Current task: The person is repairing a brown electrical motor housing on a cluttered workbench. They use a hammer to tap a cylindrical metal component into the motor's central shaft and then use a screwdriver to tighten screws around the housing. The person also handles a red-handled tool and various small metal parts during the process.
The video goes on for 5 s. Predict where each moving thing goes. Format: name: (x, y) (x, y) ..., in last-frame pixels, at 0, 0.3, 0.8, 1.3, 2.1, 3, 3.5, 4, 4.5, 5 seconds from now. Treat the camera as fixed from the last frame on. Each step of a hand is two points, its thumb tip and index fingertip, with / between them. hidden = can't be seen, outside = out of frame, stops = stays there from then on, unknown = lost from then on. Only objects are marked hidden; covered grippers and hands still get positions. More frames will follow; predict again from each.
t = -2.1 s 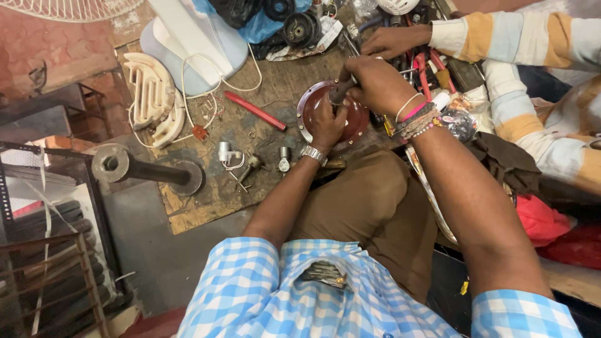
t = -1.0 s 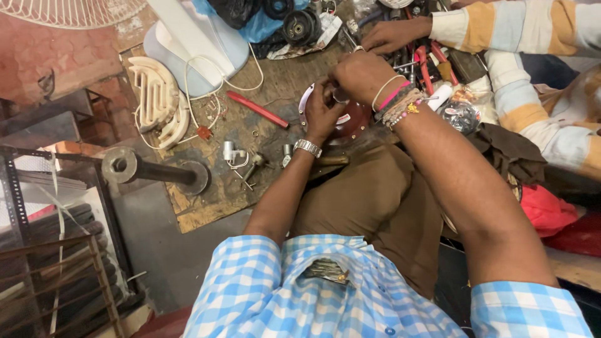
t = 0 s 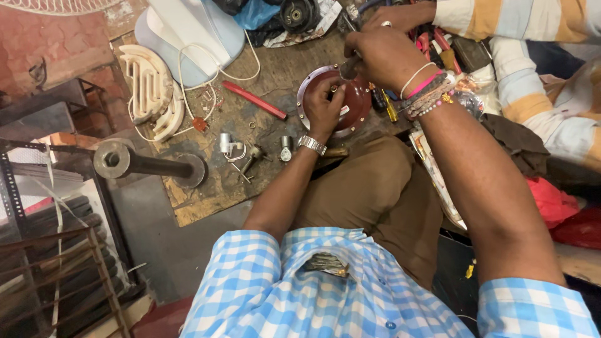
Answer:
short metal tube: (350, 68) (338, 78) (334, 88) (331, 82) (328, 72) (336, 78) (335, 80) (336, 85) (338, 85) (336, 94)
left hand: (344, 86)/(341, 78) (341, 91)/(313, 62) (345, 95)/(314, 63) (349, 107)/(333, 80) (340, 77)/(330, 62) (345, 91)/(334, 67) (345, 93)/(332, 67) (343, 97)/(331, 68) (345, 100)/(335, 70) (96, 126)/(46, 114)
right hand: (357, 68)/(355, 56) (344, 75)/(342, 64) (335, 88)/(333, 70) (335, 80)/(334, 74) (347, 96)/(346, 92) (343, 106)/(342, 97) (344, 100)/(346, 95) (353, 102)/(360, 84) (357, 99)/(365, 85) (361, 101)/(374, 86)

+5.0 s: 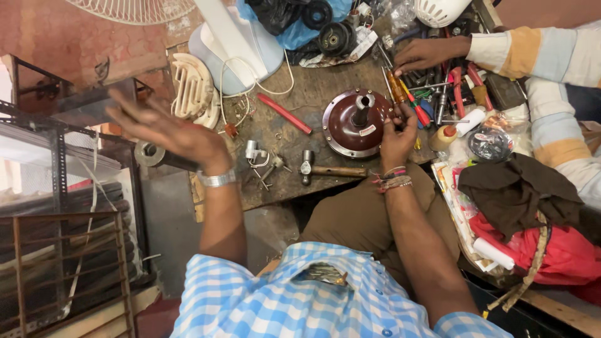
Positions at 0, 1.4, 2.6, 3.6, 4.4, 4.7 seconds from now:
wooden-handled hammer: (329, 170) (337, 179) (496, 84) (469, 84) (380, 111) (476, 97)
left hand: (143, 116)/(106, 101) (368, 125)/(366, 95) (368, 121)/(367, 102) stops
right hand: (386, 118)/(401, 105) (350, 193)/(346, 176) (459, 124)/(497, 86) (447, 117)/(470, 75) (390, 139)/(390, 108) (438, 126)/(465, 95)

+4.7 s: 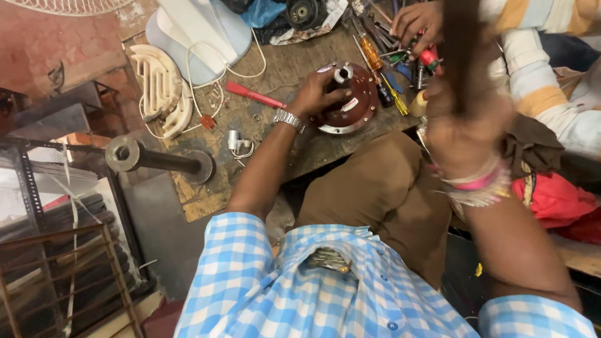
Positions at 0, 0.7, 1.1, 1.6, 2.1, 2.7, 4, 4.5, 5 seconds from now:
short metal tube: (340, 80) (339, 78) (338, 79) (338, 81) (337, 84) (336, 77) (283, 78) stops
wooden-handled hammer: (462, 52) (380, 69) (364, 70) (366, 72) (365, 74) (325, 161) (318, 160) stops
left hand: (348, 95)/(345, 78) (347, 92)/(345, 71) (346, 93)/(346, 78) (348, 95)/(347, 76) (347, 99)/(345, 82) (346, 91)/(343, 74) (308, 100)/(304, 94) (306, 84)/(305, 83) (307, 83)/(305, 83)
right hand: (424, 89)/(451, 50) (386, 103)/(384, 66) (380, 101)/(377, 79) (370, 107)/(369, 65) (379, 112)/(379, 94) (344, 174)/(323, 159) (369, 117)/(370, 107) (374, 114)/(372, 107) (368, 110)/(375, 110)

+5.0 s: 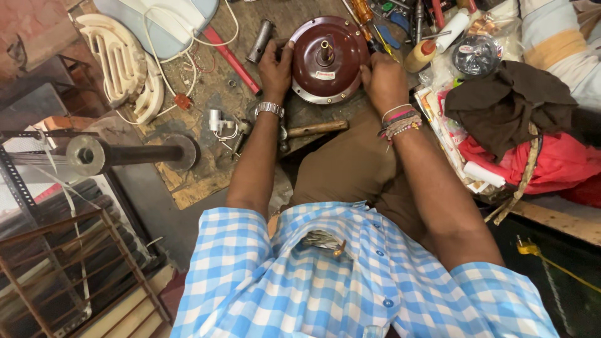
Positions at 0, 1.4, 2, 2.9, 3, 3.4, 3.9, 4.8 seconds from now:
brown motor housing: (328, 59) (327, 58) (319, 49) (325, 62) (324, 63) (326, 61) (324, 65) (321, 60)
left hand: (290, 42)/(288, 41) (286, 46)/(290, 42) (281, 43)/(281, 54) (286, 53)/(285, 40) (286, 55)/(285, 42) (300, 60)/(289, 38) (325, 57)/(320, 48) (238, 120)/(231, 112)
right hand: (362, 67)/(371, 67) (363, 66)/(362, 54) (363, 67)/(361, 42) (361, 71)/(362, 59) (362, 73)/(365, 65) (362, 68)/(374, 60) (359, 74)/(364, 67) (362, 73)/(366, 65)

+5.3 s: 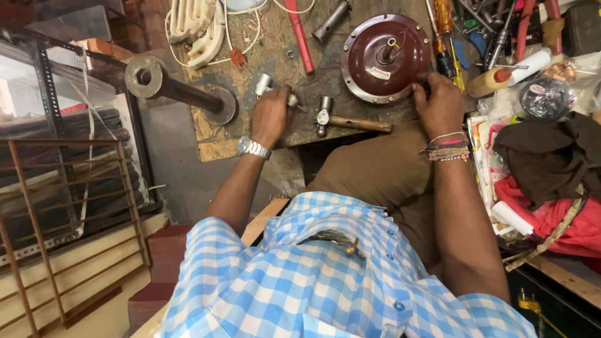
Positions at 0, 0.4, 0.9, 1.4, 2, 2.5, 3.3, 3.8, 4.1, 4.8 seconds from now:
brown motor housing: (386, 58) (384, 61) (385, 63) (392, 55) (373, 60) (362, 55) (357, 35) (381, 42) (389, 33) (386, 36)
wooden-handled hammer: (348, 122) (348, 122) (348, 122) (348, 122) (354, 126) (352, 126) (394, 142) (457, 69) (414, 66) (462, 38)
metal shackle bracket with bolt: (291, 100) (284, 62) (280, 75) stops
small silver capacitor with white wires: (264, 85) (273, 101) (268, 87) stops
small green screwdriver: hidden (436, 80) (440, 76) (442, 71) (445, 63) stops
left hand: (289, 107)/(289, 88) (281, 68)/(280, 48) (363, 113)/(378, 52) (369, 92)/(382, 48) (356, 49)/(343, 38) (338, 43)/(360, 46) (358, 41)/(372, 41) (395, 54)/(406, 50) (396, 49)/(404, 39) (402, 54)/(412, 41)
right hand: (416, 85)/(421, 81) (419, 84)/(427, 77) (413, 79)/(426, 71) (427, 68)/(437, 46) (367, 130)/(376, 114) (373, 112)/(383, 89) (396, 161)/(409, 147) (431, 128)/(464, 103) (406, 106)/(430, 85) (438, 107)/(469, 73)

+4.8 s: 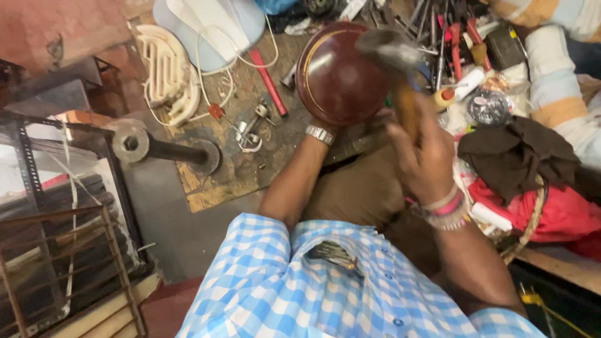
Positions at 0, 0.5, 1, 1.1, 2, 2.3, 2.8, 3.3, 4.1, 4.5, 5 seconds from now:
brown motor housing: (344, 73) (342, 79) (340, 75) (343, 75) (348, 74) (340, 76) (338, 87) (339, 85) (337, 87) (327, 80) (329, 76)
wooden-handled hammer: (398, 75) (433, 73) (460, 94) (411, 100) (386, 85) (424, 87) (428, 92) (381, 80) (345, 113) (409, 88) (383, 85)
left hand: (360, 86)/(367, 74) (361, 87)/(367, 73) (363, 85)/(370, 71) (362, 86)/(370, 72) (361, 86)/(365, 69) (358, 87)/(363, 70) (356, 91)/(360, 72) (356, 93)/(356, 70) (350, 91)/(348, 70) (350, 86)/(355, 67) (352, 88)/(353, 65)
right hand: (394, 130)/(414, 99) (414, 129)/(445, 99) (425, 144)/(458, 114) (389, 135)/(412, 113) (375, 125)/(394, 94) (406, 144)/(427, 110) (401, 137)/(424, 100) (381, 114)/(395, 87) (349, 139)/(360, 109) (403, 130)/(424, 96) (383, 135)/(400, 98)

